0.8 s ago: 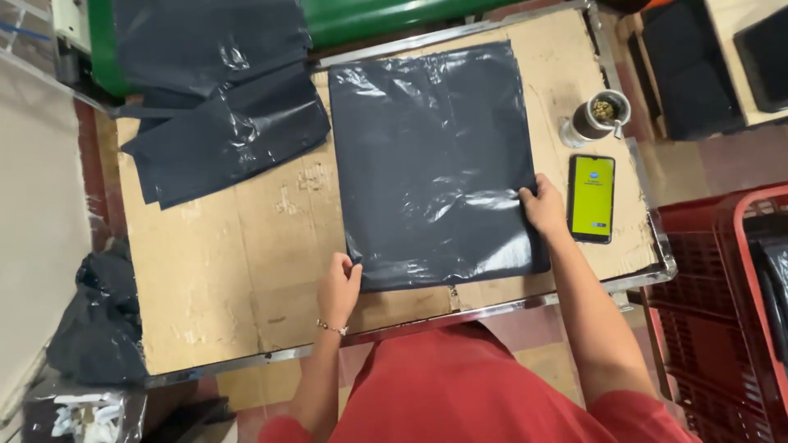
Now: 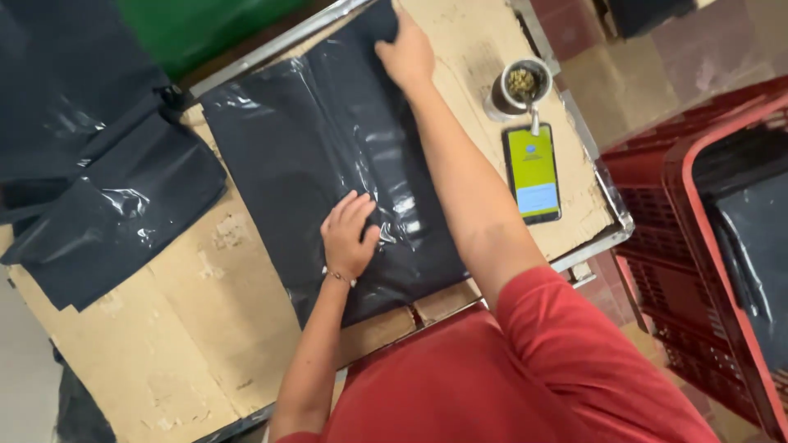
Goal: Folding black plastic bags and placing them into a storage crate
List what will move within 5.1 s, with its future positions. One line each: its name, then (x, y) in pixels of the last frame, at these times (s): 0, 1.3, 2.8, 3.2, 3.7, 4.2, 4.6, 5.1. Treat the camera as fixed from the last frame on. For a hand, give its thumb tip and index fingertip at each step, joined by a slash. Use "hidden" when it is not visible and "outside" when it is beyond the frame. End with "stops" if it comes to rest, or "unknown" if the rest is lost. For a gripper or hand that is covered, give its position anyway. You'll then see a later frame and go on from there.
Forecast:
black plastic bag: (339, 172) (374, 243) (416, 234) stops
smartphone with green screen: (532, 174) (532, 174) (526, 171) (529, 171) (529, 173) (532, 166) (532, 169) (512, 178)
left hand: (373, 225)/(373, 203) (347, 331)/(334, 319) (506, 227)/(503, 166) (507, 226)/(501, 166) (504, 225)/(502, 166) (513, 227)/(506, 167) (509, 230)/(504, 177) (379, 295)/(370, 247)
right hand: (378, 49)/(391, 25) (383, 325)/(365, 289) (572, 161)/(558, 145) (574, 174)/(559, 147) (566, 187)/(550, 150) (568, 171)/(558, 154) (564, 167)/(550, 157) (400, 180)/(399, 167)

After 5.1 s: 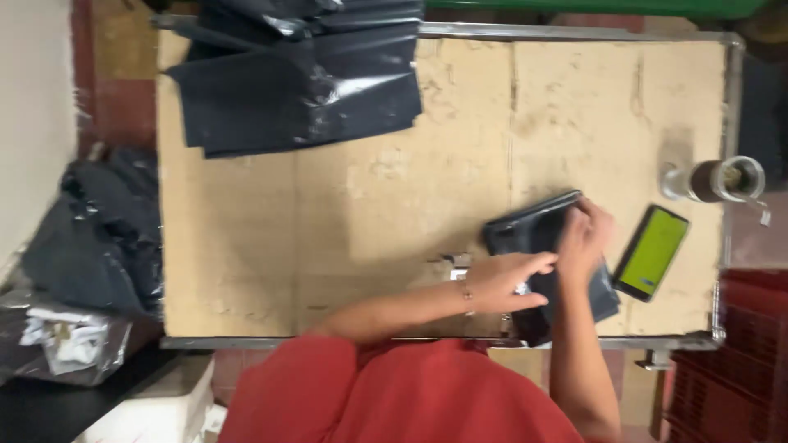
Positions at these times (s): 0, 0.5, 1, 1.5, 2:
black plastic bag: (548, 261) (572, 267) stops
black plastic bag: (299, 68) (310, 43) (327, 89) (343, 127) (349, 184)
left hand: (542, 299)/(553, 253) (305, 291)/(308, 278) (364, 189)/(367, 189) (237, 258)/(223, 250) (144, 223)/(153, 213)
right hand: (579, 209)/(583, 197) (372, 71)/(384, 62) (399, 158)/(397, 157) (440, 251)/(450, 221) (500, 190)/(497, 188)

